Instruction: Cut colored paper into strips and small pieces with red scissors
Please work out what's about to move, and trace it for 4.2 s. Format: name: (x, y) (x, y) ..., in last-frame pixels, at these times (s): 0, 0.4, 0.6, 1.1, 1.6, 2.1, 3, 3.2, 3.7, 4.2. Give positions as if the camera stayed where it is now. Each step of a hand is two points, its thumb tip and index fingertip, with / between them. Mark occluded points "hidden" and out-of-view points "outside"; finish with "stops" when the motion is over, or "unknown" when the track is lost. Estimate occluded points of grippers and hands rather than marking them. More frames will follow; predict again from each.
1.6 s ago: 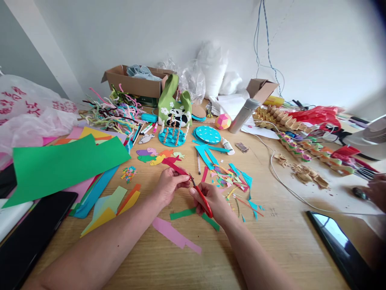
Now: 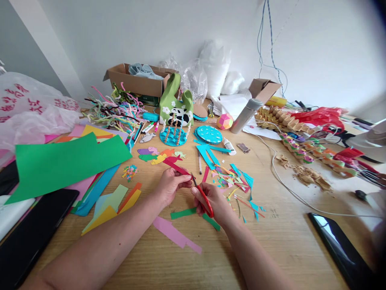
red paper strip: (177, 168) (178, 168) (179, 167) (180, 167) (180, 168) (181, 167) (185, 167) (185, 166) (187, 165) (189, 166)

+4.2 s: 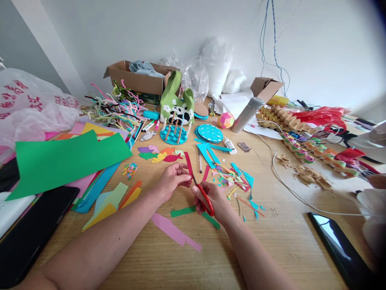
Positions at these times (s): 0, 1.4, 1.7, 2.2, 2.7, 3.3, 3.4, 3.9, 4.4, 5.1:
red paper strip: (189, 164) (198, 165) (197, 165) (199, 166) (203, 169) (205, 173) (206, 174) (209, 176) (210, 181) (210, 185)

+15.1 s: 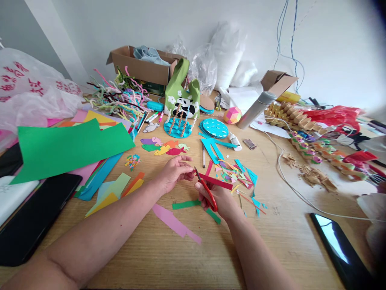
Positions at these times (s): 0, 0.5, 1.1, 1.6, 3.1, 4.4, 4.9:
red paper strip: (214, 181) (214, 181) (213, 182) (209, 178) (182, 151) (182, 161) (183, 161)
left hand: (195, 169)/(192, 161) (196, 173)/(193, 161) (196, 173)/(193, 162) (188, 172)/(189, 162) (193, 162)/(189, 161) (198, 172)/(195, 168) (199, 172)/(196, 170)

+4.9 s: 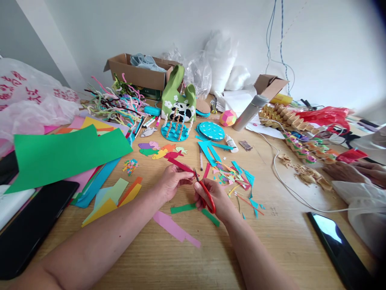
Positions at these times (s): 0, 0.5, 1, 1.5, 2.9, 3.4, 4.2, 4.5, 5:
red paper strip: (180, 164) (181, 165) (181, 165) (181, 165) (185, 163) (185, 162) (190, 162) stops
left hand: (196, 175)/(193, 173) (196, 175)/(193, 173) (196, 175)/(192, 173) (195, 175)/(192, 172) (195, 175)/(191, 170) (195, 176)/(191, 170) (194, 175)/(189, 166) stops

